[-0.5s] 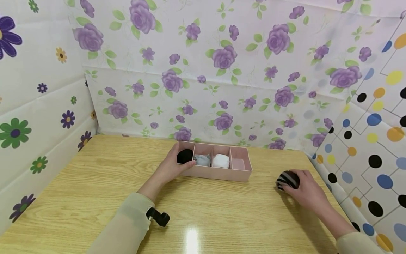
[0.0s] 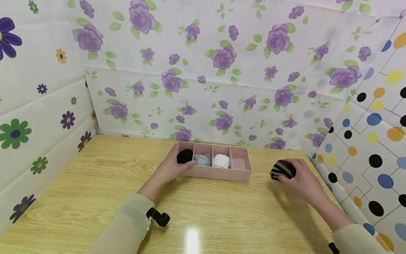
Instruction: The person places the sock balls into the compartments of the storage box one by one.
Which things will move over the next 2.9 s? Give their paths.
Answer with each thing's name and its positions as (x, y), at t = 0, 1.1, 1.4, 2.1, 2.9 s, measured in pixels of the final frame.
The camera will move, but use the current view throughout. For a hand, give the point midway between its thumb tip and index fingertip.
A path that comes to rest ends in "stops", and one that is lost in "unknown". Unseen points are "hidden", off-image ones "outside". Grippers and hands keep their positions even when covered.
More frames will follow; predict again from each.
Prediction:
black and gray striped sock ball: (283, 171) (256, 155) (248, 154) (241, 156) (239, 162)
right hand: (276, 168) (250, 153) (243, 152) (237, 152) (237, 155)

